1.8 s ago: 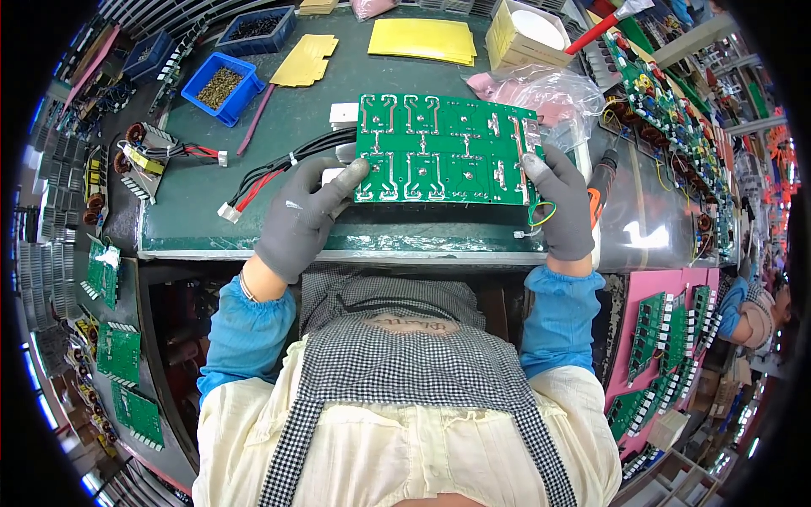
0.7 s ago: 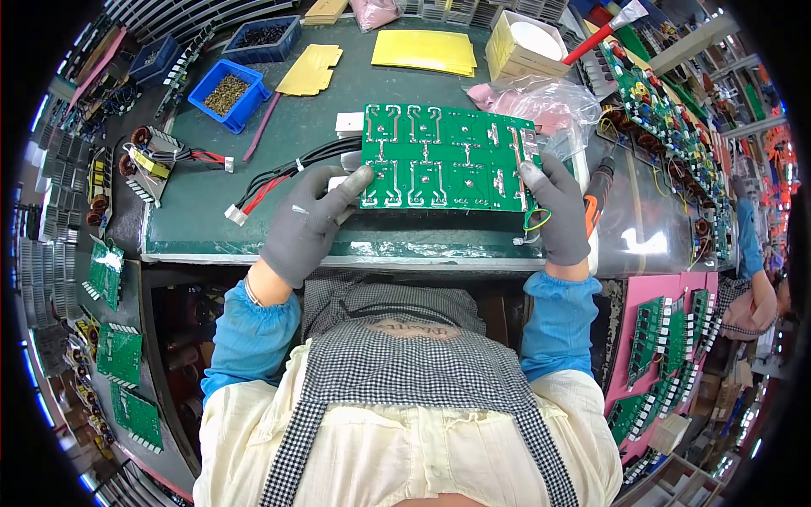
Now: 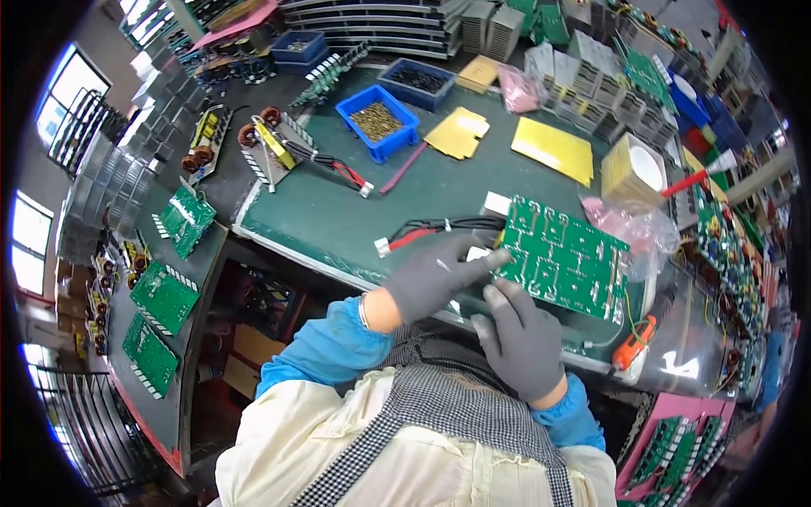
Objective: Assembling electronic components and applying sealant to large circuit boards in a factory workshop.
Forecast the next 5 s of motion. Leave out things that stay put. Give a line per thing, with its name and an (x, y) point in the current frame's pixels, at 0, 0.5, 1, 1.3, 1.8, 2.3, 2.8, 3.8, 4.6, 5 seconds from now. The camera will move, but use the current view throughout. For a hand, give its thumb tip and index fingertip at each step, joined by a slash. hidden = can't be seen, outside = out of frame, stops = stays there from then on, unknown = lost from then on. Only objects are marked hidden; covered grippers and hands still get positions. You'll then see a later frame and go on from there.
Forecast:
large green circuit board with aluminium heat sinks: (561, 257) (548, 252) (534, 253) (551, 250) (555, 253) (571, 263) (564, 257) stops
orange and black electric screwdriver: (639, 337) (639, 337) hidden hidden hidden hidden hidden (716, 359) (683, 316) (692, 301)
left hand: (485, 279)/(508, 251) (392, 132)/(396, 100) (400, 120)/(395, 116) (427, 112)/(427, 108) (470, 97)/(472, 95) (554, 251)/(548, 241) (552, 269)/(544, 260) (527, 281)/(528, 266) (525, 283)/(528, 271) (526, 287)/(529, 270)
right hand: (479, 321)/(490, 290) (482, 308)/(491, 289) (476, 298)/(483, 286) (489, 287)/(498, 279) (490, 291)/(499, 281) (481, 302)/(494, 279) (618, 302)/(619, 272) (733, 374)/(744, 323) (708, 318)/(718, 269) (709, 302)/(724, 252)

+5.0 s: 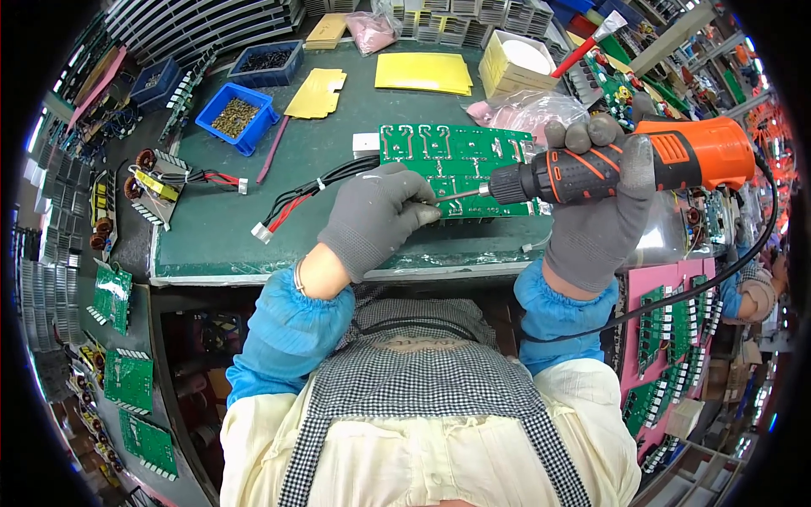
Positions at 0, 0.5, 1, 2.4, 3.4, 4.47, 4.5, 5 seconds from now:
orange and black electric screwdriver: (621, 165) (650, 169) (599, 74) (635, 172) (617, 151) (655, 135) (653, 142) (618, 144)
left hand: (430, 216)/(426, 197) (429, 218)/(427, 189) (431, 217)/(428, 191) (424, 202)/(420, 193) (399, 179)/(413, 161) (394, 145)/(407, 153) (390, 138)/(406, 149) (411, 173)/(410, 149)
right hand: (642, 155)/(639, 101) (627, 155)/(652, 87) (555, 83)/(551, 24) (690, 182)/(665, 90) (617, 154)/(606, 59) (708, 151)/(660, 39) (721, 167)/(689, 59) (650, 139)/(635, 65)

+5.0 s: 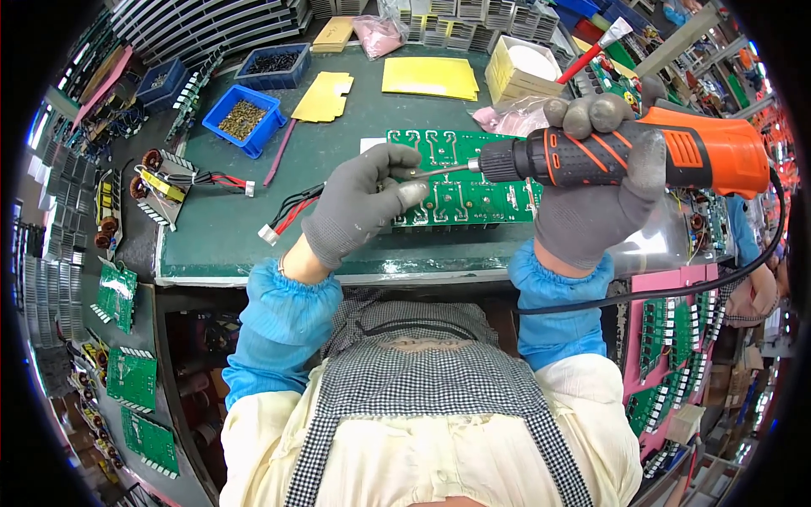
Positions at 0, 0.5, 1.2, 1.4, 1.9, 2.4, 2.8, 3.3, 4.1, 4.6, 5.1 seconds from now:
orange and black electric screwdriver: (623, 155) (633, 171) (659, 180) (660, 204) (575, 203) (576, 199) (577, 200) (647, 194) (544, 25) (577, 27) (628, 96)
left hand: (420, 179)/(419, 155) (424, 196)/(427, 183) (414, 202)/(405, 145) (391, 190)/(396, 102) (389, 200)/(410, 126) (389, 202)/(410, 126) (392, 200)/(411, 125) (396, 196)/(411, 127) (393, 193)/(412, 125) (419, 192)/(426, 105) (436, 190)/(446, 116)
right hand: (654, 151)/(642, 76) (668, 170)/(653, 98) (688, 175)/(671, 118) (698, 216)/(683, 175) (614, 193)/(583, 174) (615, 185)/(583, 167) (612, 186)/(582, 168) (692, 208)/(673, 161) (501, 20)/(499, 22) (513, 43)/(508, 43) (679, 93)/(610, 50)

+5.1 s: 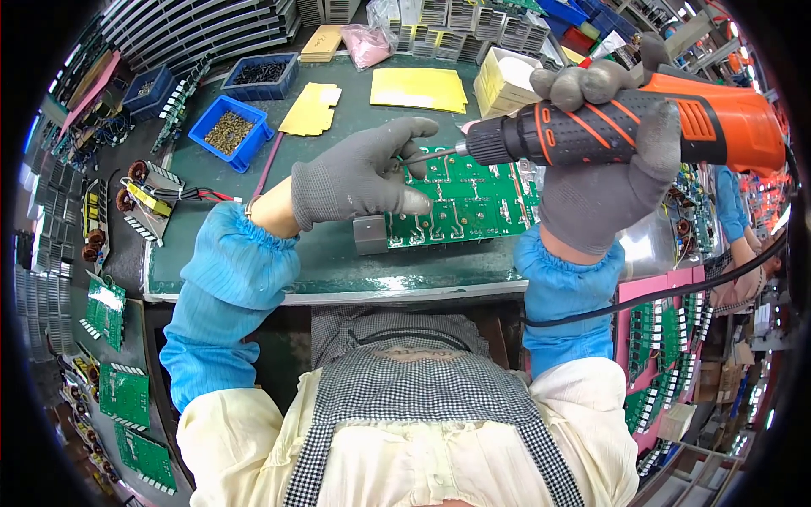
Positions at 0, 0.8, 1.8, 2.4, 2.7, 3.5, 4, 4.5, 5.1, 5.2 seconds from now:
large green circuit board with aluminium heat sinks: (459, 196) (459, 196) (459, 196) (452, 193) (451, 192) (452, 194) (439, 192) (451, 190) (455, 195) (455, 197)
orange and black electric screwdriver: (627, 129) (622, 135) (613, 121) (598, 120) (593, 112) (494, 36) (485, 24) (593, 278) (585, 270) (585, 270)
left hand: (428, 213)/(437, 134) (411, 167)/(421, 154) (280, 117)/(243, 85) (401, 251)/(367, 137) (400, 246)/(369, 140) (400, 248)/(374, 141) (399, 248)/(376, 138) (340, 250)/(339, 145) (350, 252)/(367, 164) (350, 251)/(362, 165)
right hand: (679, 127)/(613, 81) (659, 119)/(639, 69) (630, 105)/(623, 67) (586, 103)/(600, 55) (569, 98)/(585, 55) (462, 4)/outside (431, 27)/(439, 17) (601, 261)/(596, 244) (537, 197)/(539, 179) (536, 191)/(530, 176)

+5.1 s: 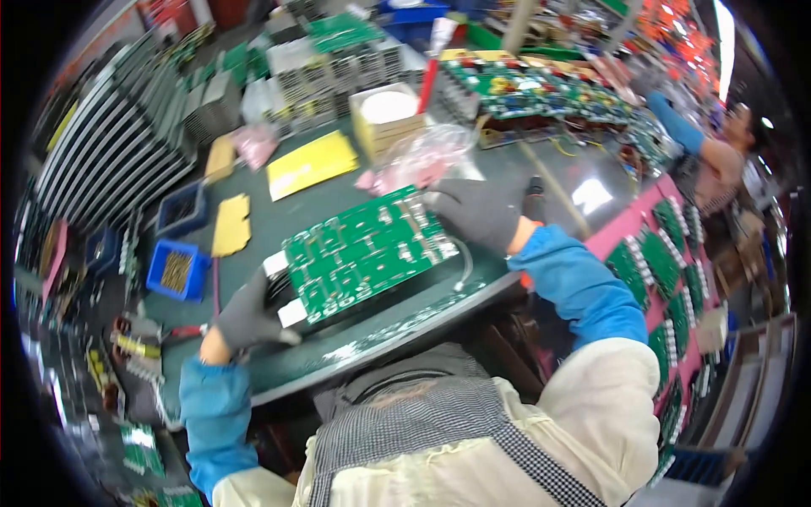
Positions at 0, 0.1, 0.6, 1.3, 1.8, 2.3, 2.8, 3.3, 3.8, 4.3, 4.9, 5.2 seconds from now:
large green circuit board with aluminium heat sinks: (365, 253) (366, 255) (324, 305) (315, 288) (313, 289) (329, 296) (315, 269) (306, 260) (305, 261) (313, 251) (315, 243) (315, 244)
red-handled brush: (432, 70) (432, 70) (432, 70) (432, 70) (432, 70) (445, 41) (455, 75) (421, 103) (426, 120) (395, 113) (212, 194) (208, 197)
left hand: (300, 340)/(284, 261) (301, 339)/(281, 263) (209, 322)/(275, 353) (255, 339)/(222, 310) (292, 362)/(236, 289) (314, 370)/(280, 312) (254, 321)/(266, 283) (228, 292)/(258, 306) (234, 304)/(266, 318) (253, 290)/(275, 299) (256, 286)/(283, 305) (256, 287)/(283, 304)
right hand: (440, 216)/(431, 200) (435, 212)/(422, 203) (400, 247)/(398, 245) (409, 244)/(424, 247) (410, 122)/(416, 95) (445, 71)/(432, 39) (416, 89)/(413, 80) (396, 121)/(392, 111) (406, 131)/(396, 114) (396, 116)/(385, 91) (222, 245)/(227, 214) (224, 253)/(219, 221)

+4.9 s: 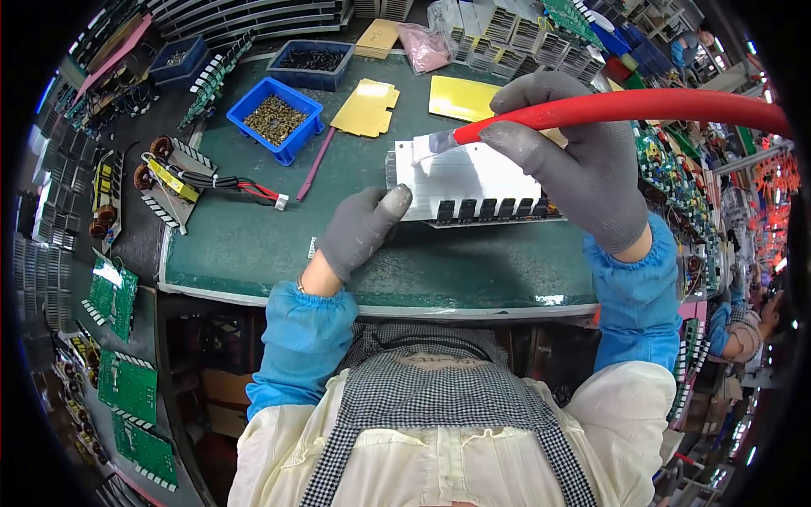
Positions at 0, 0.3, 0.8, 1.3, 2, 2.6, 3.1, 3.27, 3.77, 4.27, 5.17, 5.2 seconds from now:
red-handled brush: (602, 108) (597, 105) (624, 125) (609, 125) (620, 141) (652, 159) (651, 167) (642, 159) (703, 143) (604, 135) (663, 172) (660, 173)
right hand: (488, 136)/(499, 108) (477, 144)/(485, 106) (521, 146)/(535, 124) (505, 142)/(508, 117) (508, 155)/(522, 140) (571, 159)/(584, 146) (561, 162)/(569, 143) (555, 159)/(567, 149) (646, 109)/(648, 105) (589, 119)/(588, 109) (594, 159)/(596, 150) (586, 161)/(590, 155)

